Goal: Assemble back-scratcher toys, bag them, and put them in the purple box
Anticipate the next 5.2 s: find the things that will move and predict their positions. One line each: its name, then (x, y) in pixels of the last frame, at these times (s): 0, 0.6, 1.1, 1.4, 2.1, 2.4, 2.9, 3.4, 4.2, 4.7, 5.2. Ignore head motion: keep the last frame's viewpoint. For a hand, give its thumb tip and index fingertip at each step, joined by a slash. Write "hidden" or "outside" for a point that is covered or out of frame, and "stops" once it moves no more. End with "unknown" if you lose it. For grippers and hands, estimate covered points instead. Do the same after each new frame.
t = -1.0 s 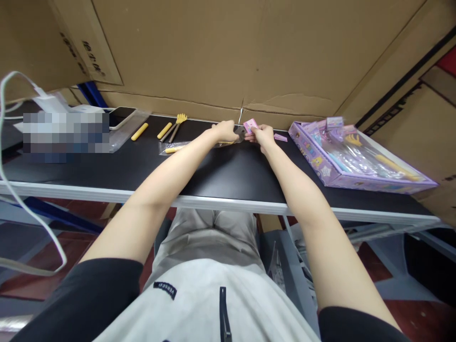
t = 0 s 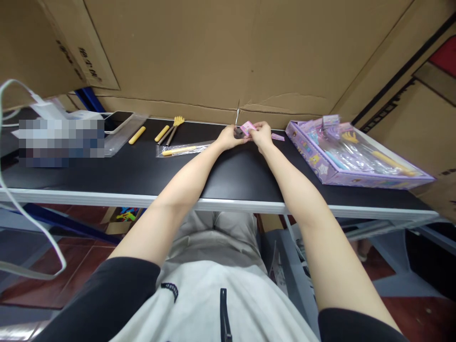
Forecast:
right hand: (250, 132)/(252, 124) (247, 134)/(251, 126) (247, 134)/(248, 126) (248, 134)/(249, 125) (248, 133)/(249, 131) (248, 133)/(249, 131) (246, 136)/(248, 133) (246, 135)/(249, 131) (246, 133)/(249, 132) stops

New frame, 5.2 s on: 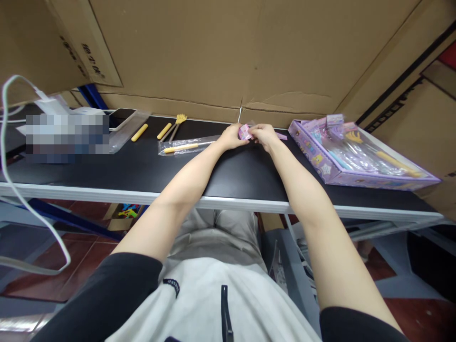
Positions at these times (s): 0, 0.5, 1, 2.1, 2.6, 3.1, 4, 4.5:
yellow back-scratcher in clear bag with pink header: (204, 143) (205, 144) (209, 143) (219, 141) (228, 124) (199, 116) (200, 120) (202, 121)
left hand: (245, 143)/(244, 130) (245, 141)/(243, 130) (243, 144)/(240, 129) (236, 135)/(237, 129) (233, 120)/(231, 115) (195, 103)/(187, 102) (178, 106)/(183, 108) (181, 108)/(183, 107)
right hand: (247, 134)/(249, 132) (248, 133)/(248, 132) (245, 127)/(248, 128) (250, 124)/(253, 123) (257, 113)/(258, 104) (226, 136)/(234, 137) (232, 138)/(233, 141) (235, 138)/(235, 143)

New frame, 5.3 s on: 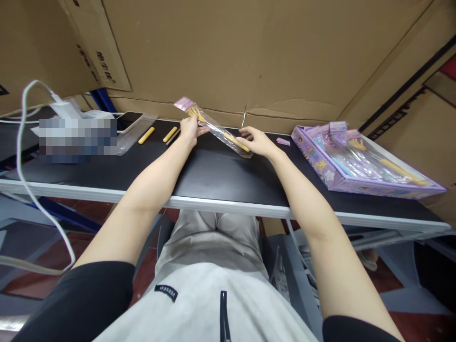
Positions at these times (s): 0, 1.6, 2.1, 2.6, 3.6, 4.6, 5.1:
yellow back-scratcher in clear bag with pink header: (215, 128) (293, 94) (335, 128) (367, 153) (344, 151) (337, 154) (334, 156)
right hand: (236, 140)/(237, 132) (306, 111)/(308, 97) unknown

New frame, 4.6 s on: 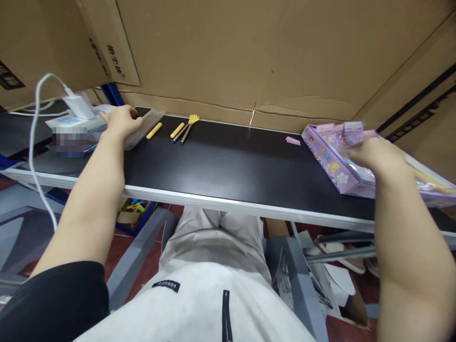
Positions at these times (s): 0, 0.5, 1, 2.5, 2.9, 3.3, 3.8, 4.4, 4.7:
yellow handle grip: (155, 130) (158, 126) (168, 126) (173, 125) (173, 125) (172, 124) hidden hidden hidden
metal rod with yellow claw: (188, 130) (188, 130) (188, 130) (195, 129) (197, 132) (199, 132) (212, 139) (241, 143) (241, 144)
left hand: (142, 118)/(137, 115) (161, 130)/(161, 126) (171, 129)/(170, 126) (176, 133)/(178, 129) (175, 134)/(176, 132) (173, 134)/(174, 132) (174, 131)/(174, 129) (173, 132)/(173, 124) (173, 133)/(173, 124)

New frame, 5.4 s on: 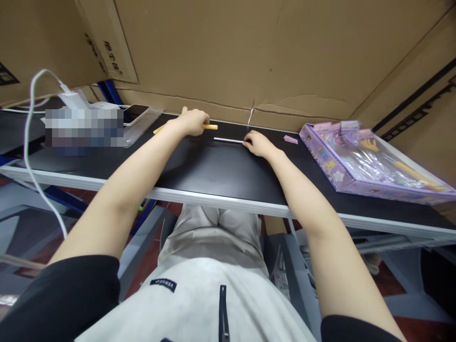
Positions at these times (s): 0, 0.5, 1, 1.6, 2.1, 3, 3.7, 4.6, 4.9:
yellow handle grip: (207, 126) (206, 135) (206, 131) (206, 126) (206, 128) (222, 134) (226, 135) (225, 133) (229, 137)
metal rod with yellow claw: (238, 142) (240, 141) (238, 141) (240, 133) (240, 133) (239, 137) (240, 137) (241, 133) (242, 131)
right hand: (245, 143)/(242, 143) (250, 144)/(247, 145) (246, 143)/(245, 145) (246, 137)/(246, 138) (245, 136)/(247, 138) (237, 137)/(238, 141) (235, 137)/(236, 140) (244, 133)/(241, 137) (245, 131)/(241, 132)

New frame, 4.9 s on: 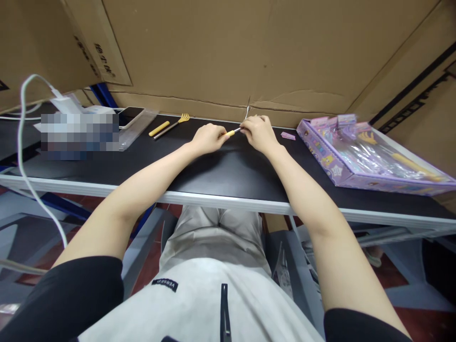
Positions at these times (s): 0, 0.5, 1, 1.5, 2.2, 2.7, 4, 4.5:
metal rod with yellow claw: (238, 129) (231, 132) (231, 131) (231, 131) (231, 131) (231, 131) (247, 123) (247, 118)
left hand: (228, 136)/(224, 139) (230, 138)/(228, 136) (217, 139)/(217, 140) (217, 141)/(218, 142) (217, 141)/(218, 142) (217, 141)/(218, 142) (226, 140)/(228, 138) (237, 130)/(231, 131)
right hand: (242, 129)/(237, 130) (246, 143)/(246, 138) (246, 143)/(244, 141) (245, 143)/(244, 142) (246, 143)/(244, 141) (240, 143)/(236, 136) (245, 118)/(245, 124) (249, 106)/(251, 117)

